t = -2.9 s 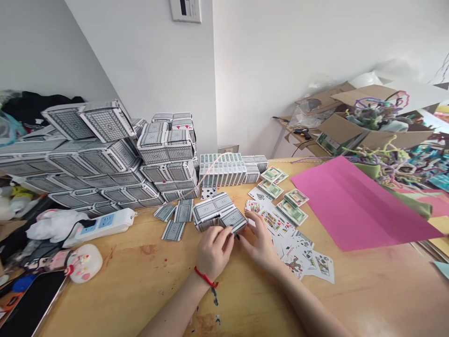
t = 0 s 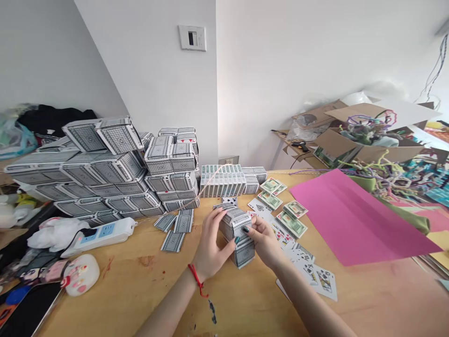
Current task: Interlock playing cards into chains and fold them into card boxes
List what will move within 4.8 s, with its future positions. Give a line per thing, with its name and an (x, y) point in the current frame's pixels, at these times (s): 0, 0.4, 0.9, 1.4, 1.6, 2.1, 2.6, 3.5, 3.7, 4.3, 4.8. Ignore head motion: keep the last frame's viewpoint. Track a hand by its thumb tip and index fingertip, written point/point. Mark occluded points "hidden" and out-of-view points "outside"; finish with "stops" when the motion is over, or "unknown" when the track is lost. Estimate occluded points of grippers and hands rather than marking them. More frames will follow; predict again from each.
gray patterned playing-card box: (237, 236) (237, 222) (239, 225) (238, 205) (241, 186) (251, 197) (238, 212) (235, 214) (231, 213) (232, 213) (227, 221)
left hand: (232, 238)/(227, 212) (233, 212)/(233, 192) (241, 215)/(238, 193) (231, 203)/(224, 183) (223, 194)/(223, 184) (242, 205)/(243, 190) (230, 204)/(234, 200) (221, 205)/(224, 201) (218, 203)/(221, 198) (218, 202)/(219, 200) (214, 200)/(218, 195)
right hand: (246, 229)/(251, 229) (245, 206)/(242, 198) (247, 205)/(241, 199) (250, 200)/(249, 200) (243, 213)/(248, 213) (252, 199)/(247, 190) (237, 208)/(236, 204) (236, 202)/(232, 200) (233, 207)/(232, 196) (237, 237)/(234, 211) (234, 248)/(230, 219)

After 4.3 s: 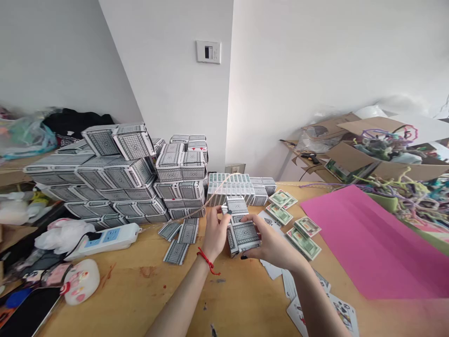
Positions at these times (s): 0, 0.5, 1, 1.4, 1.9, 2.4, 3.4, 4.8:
gray patterned playing-card box: (241, 227) (235, 235) (235, 236) (236, 236) (243, 246) (245, 243) (250, 246) (250, 244)
left hand: (227, 213)/(227, 210) (222, 211)/(226, 205) (223, 212)/(226, 204) (226, 213)/(229, 207) (230, 214)/(236, 200) (235, 219)/(240, 211) (254, 255)/(249, 212) (249, 246)/(244, 209)
right hand: (247, 254)/(243, 224) (243, 267)/(238, 233) (242, 260)/(237, 230) (243, 259)/(239, 214) (248, 274)/(241, 214) (251, 277)/(241, 216) (260, 261)/(255, 207) (258, 262)/(250, 209)

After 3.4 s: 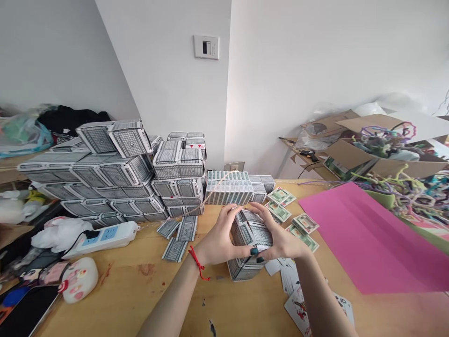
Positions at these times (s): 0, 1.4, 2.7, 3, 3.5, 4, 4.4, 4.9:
gray patterned playing-card box: (248, 243) (248, 241) (253, 223) (254, 217) (250, 209) (248, 210) (246, 209) (243, 209)
left hand: (252, 252)/(247, 209) (247, 243)/(243, 207) (248, 264)/(233, 203) (243, 242)/(239, 213) (235, 230)/(235, 207) (234, 228)/(234, 208) (233, 228)/(230, 208) (234, 229)/(229, 207)
right hand: (258, 258)/(253, 204) (256, 259)/(249, 206) (277, 224)/(266, 196) (279, 230)/(268, 194) (270, 210)/(268, 210) (265, 217)/(268, 216) (263, 213)/(269, 215) (261, 211)/(266, 215)

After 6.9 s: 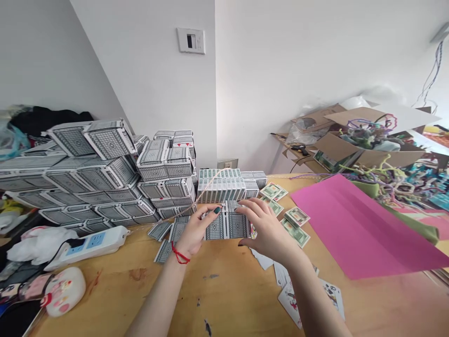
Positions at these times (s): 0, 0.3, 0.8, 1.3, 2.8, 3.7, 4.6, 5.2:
gray patterned playing-card box: (229, 221) (228, 220) (231, 213) (241, 216) (234, 217) (232, 218) (238, 218) (239, 219)
left hand: (218, 211)/(221, 209) (217, 211)/(220, 213) (227, 226)/(224, 216) (234, 241)/(232, 229) (227, 215)/(227, 204) (226, 214)/(225, 205) (229, 215)/(229, 202) (233, 214)/(223, 203)
right hand: (243, 237)/(235, 213) (244, 231)/(231, 212) (255, 210)/(252, 194) (246, 214)/(240, 210) (241, 211)/(243, 196) (239, 212)/(239, 197) (248, 207)/(251, 209) (249, 207)/(247, 201)

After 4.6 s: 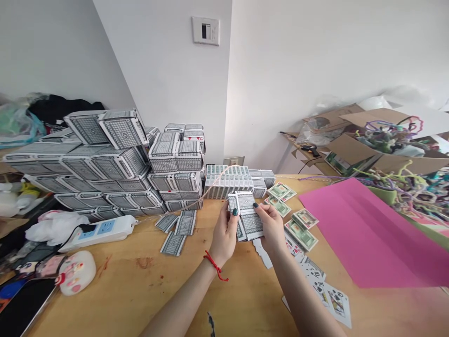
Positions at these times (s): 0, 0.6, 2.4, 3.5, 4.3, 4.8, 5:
left hand: (237, 212)/(237, 199) (242, 211)/(230, 200) (245, 207)/(237, 196) stops
right hand: (257, 205)/(259, 207) (258, 205)/(255, 199) (262, 203)/(260, 197) stops

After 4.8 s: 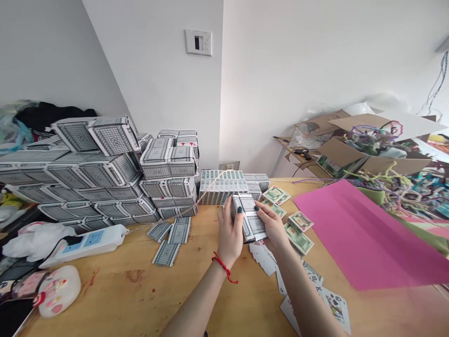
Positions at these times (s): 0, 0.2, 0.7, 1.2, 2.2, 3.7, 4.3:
left hand: (238, 212)/(230, 197) (237, 212)/(228, 197) (238, 214)/(227, 197) (241, 216)/(237, 198) (238, 218)/(234, 201) (241, 220)/(240, 200) (241, 220)/(238, 200)

